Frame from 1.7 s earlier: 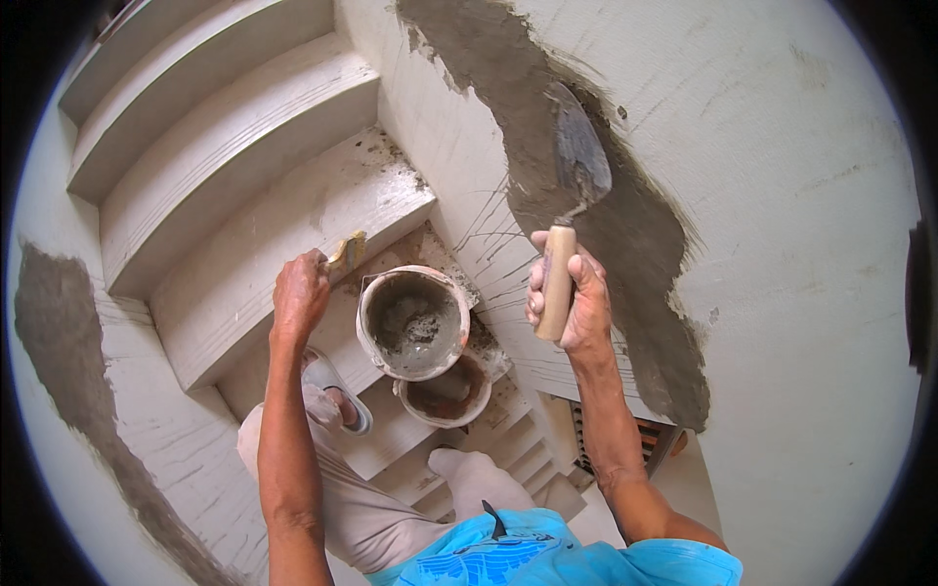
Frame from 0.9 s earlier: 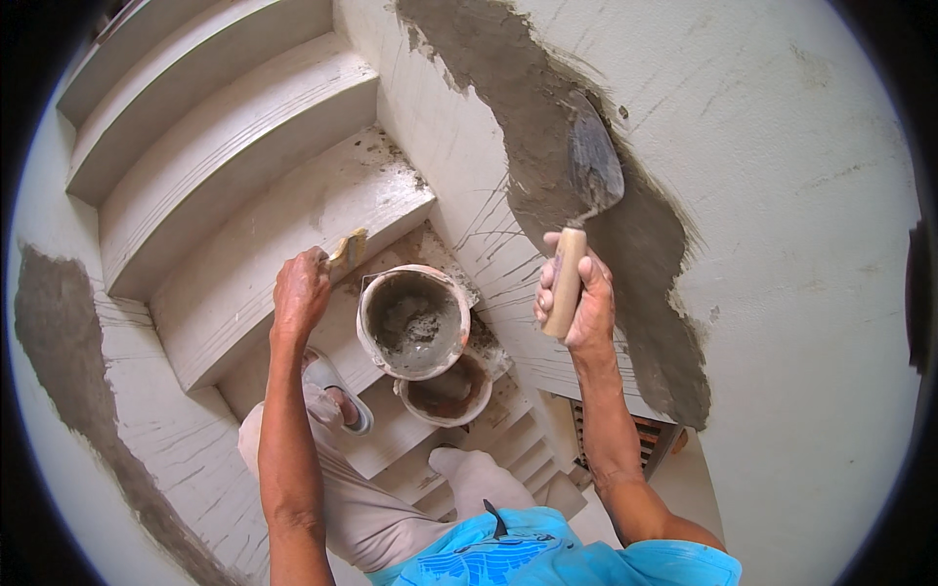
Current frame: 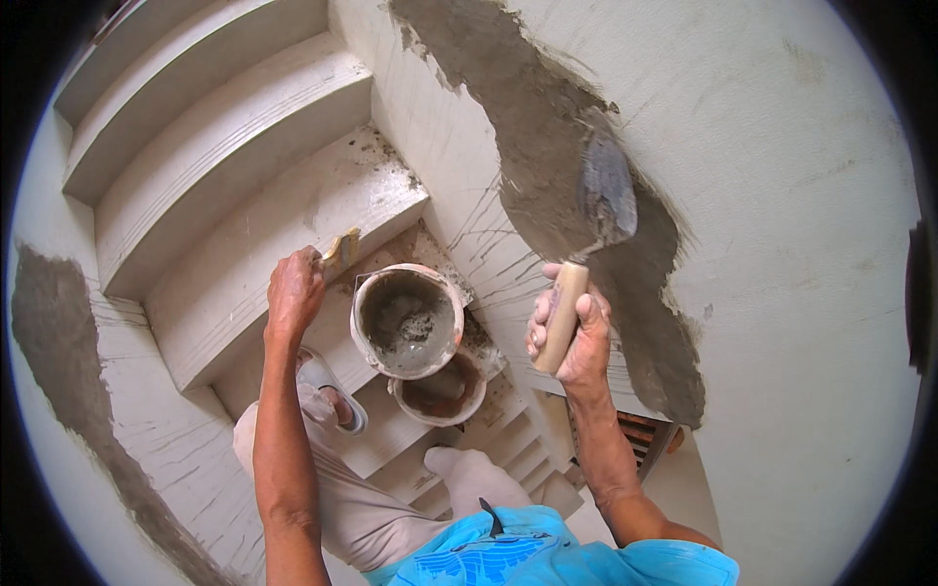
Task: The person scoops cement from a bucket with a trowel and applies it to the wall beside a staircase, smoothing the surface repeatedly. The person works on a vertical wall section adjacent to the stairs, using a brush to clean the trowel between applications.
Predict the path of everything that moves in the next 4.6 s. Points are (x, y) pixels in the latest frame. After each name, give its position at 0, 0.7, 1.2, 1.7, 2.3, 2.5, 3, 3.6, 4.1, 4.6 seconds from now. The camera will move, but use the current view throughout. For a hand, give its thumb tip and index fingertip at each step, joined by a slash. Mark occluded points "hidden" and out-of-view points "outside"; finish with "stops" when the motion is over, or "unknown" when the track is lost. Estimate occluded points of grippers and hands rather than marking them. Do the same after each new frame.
metal trowel with wooden handle: (610, 211) (598, 187) (588, 170) (577, 169) (567, 161) (590, 178) (566, 175) (593, 190) (592, 195) (598, 186)
right hand: (595, 292)/(546, 269) (603, 265)/(549, 247) (588, 251)/(541, 237) (578, 249)/(532, 236) (568, 238)/(526, 226) (583, 252)/(538, 237) (566, 254)/(522, 243) (592, 272)/(546, 255) (591, 275)/(544, 259) (597, 269)/(549, 251)

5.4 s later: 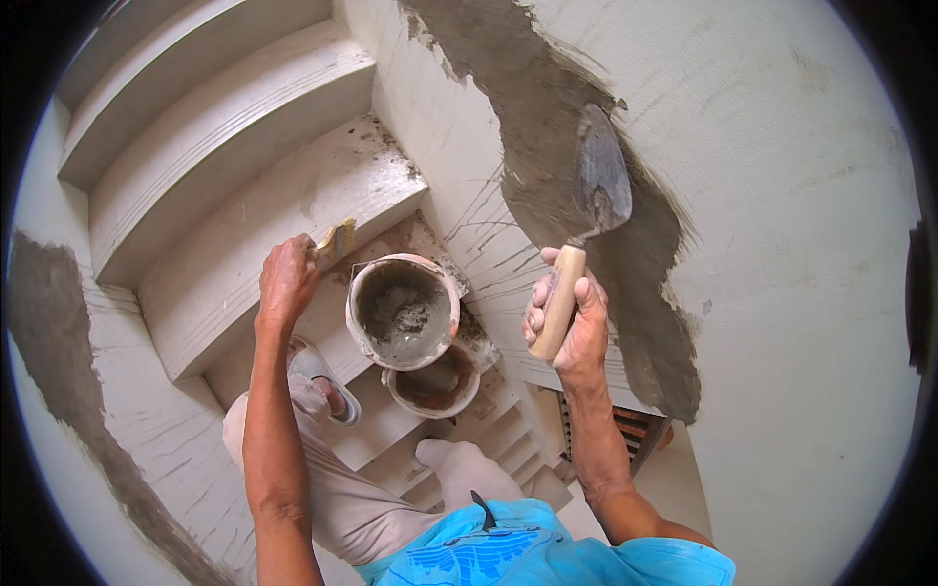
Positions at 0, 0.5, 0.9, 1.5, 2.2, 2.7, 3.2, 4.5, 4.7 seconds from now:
metal trowel with wooden handle: (604, 195) (590, 184) (578, 152) (585, 157) (612, 216) (443, 314) (417, 323) (449, 299) (494, 239)
right hand: (593, 275)/(546, 255) (585, 267)/(539, 251) (575, 224)/(536, 213) (582, 228)/(535, 213) (592, 293)/(543, 265) (480, 358)/(471, 348) (443, 324)/(443, 321) (476, 353)/(473, 331) (487, 316)/(484, 295)

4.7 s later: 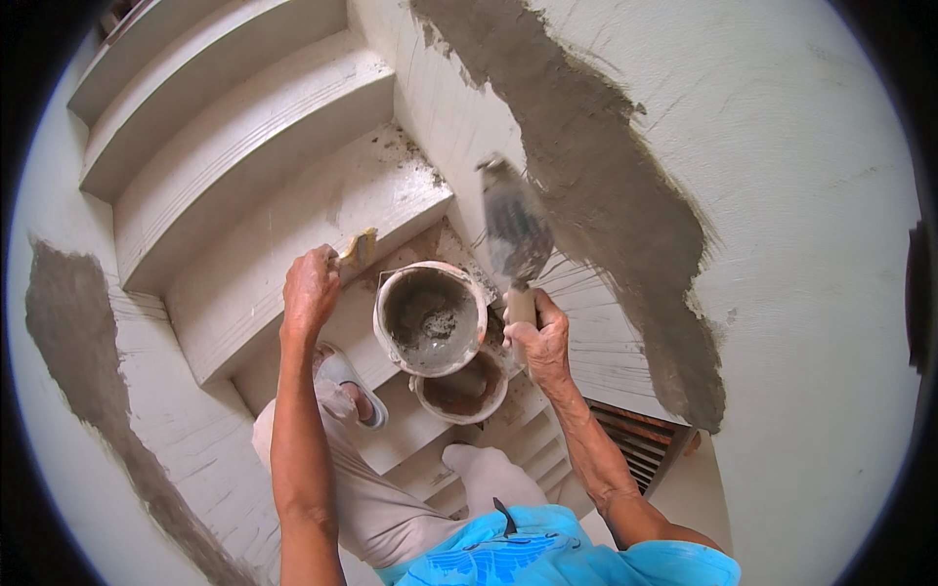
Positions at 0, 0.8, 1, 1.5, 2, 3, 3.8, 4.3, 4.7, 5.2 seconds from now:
metal trowel with wooden handle: (519, 248) (612, 192) (621, 188) (639, 214) (626, 180) (582, 148) (572, 153) (584, 169) (611, 177) (619, 187)
right hand: (511, 325)/(509, 304) (580, 281)/(561, 251) (607, 281)/(572, 252) (626, 315)/(583, 280) (608, 273)/(577, 241) (581, 231)/(545, 210) (568, 240)/(539, 218) (573, 261)/(541, 237) (592, 259)/(557, 235) (602, 268)/(565, 245)

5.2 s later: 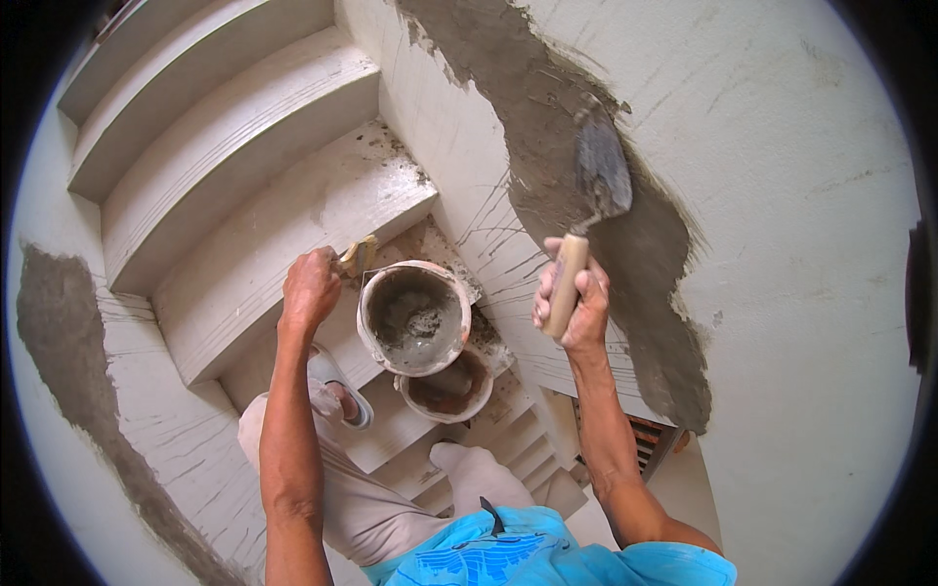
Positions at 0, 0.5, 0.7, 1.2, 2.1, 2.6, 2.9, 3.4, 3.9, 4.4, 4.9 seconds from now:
metal trowel with wooden handle: (605, 188) (597, 185) (606, 212) (624, 221) (549, 175) (595, 187) (581, 178) (557, 156) (570, 167) (609, 196) (614, 205)
right hand: (586, 270)/(549, 246) (577, 269)/(544, 248) (578, 293)/(547, 267) (595, 301)/(558, 270) (541, 255)/(514, 239) (583, 266)/(546, 246) (551, 265)/(529, 245) (534, 229)/(519, 224) (534, 247)/(517, 236) (566, 263)/(540, 251) (564, 266)/(544, 255)

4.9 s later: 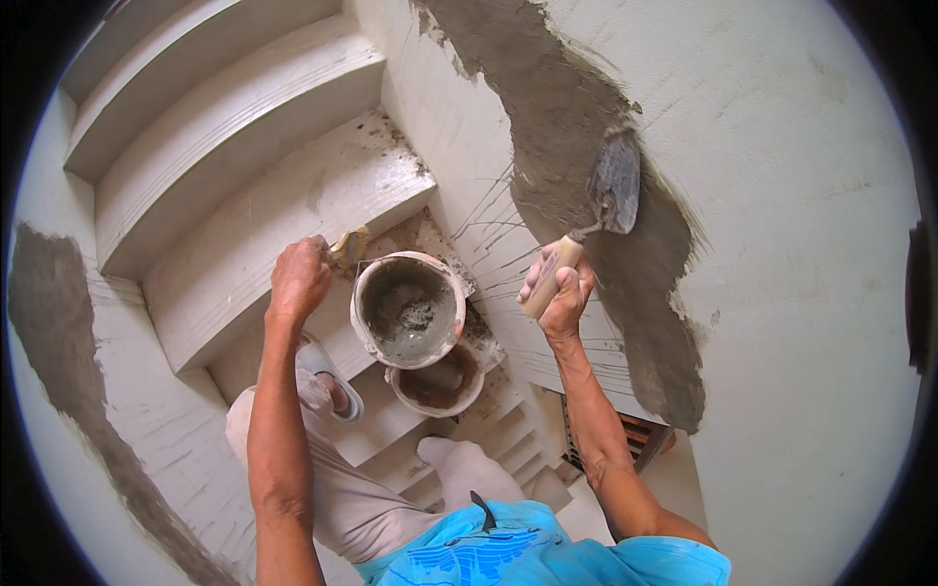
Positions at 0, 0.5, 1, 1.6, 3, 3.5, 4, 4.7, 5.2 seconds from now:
metal trowel with wooden handle: (616, 202) (607, 185) (613, 184) (630, 206) (594, 155) (596, 163) (598, 167) (624, 170) (600, 199)
right hand: (564, 260)/(543, 249) (569, 252)/(547, 246) (573, 257)/(549, 248) (581, 273)/(558, 261) (569, 227)/(541, 228) (575, 241)/(545, 239) (566, 243)/(540, 240) (592, 247)/(559, 239) (569, 280)/(540, 270)

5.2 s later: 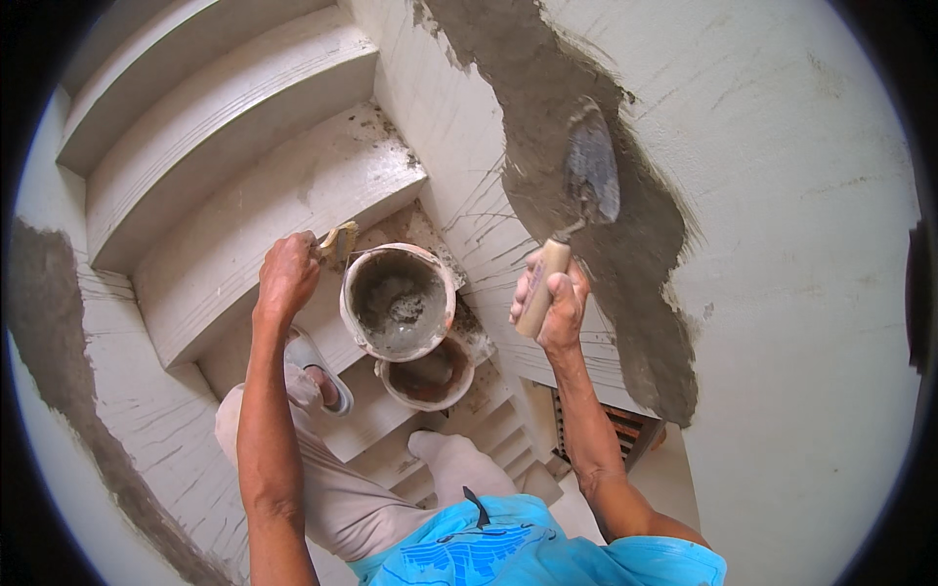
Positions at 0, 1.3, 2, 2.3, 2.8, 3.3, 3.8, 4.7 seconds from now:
metal trowel with wooden handle: (594, 190) (573, 159) (586, 146) (613, 174) (617, 164) (613, 166) (648, 198) (556, 145)
right hand: (561, 271)/(532, 262) (548, 235)/(527, 235) (558, 217)/(535, 219) (578, 249)/(545, 242) (575, 234)/(545, 228) (574, 236)/(542, 232) (593, 265)/(561, 251) (534, 221)/(512, 223)

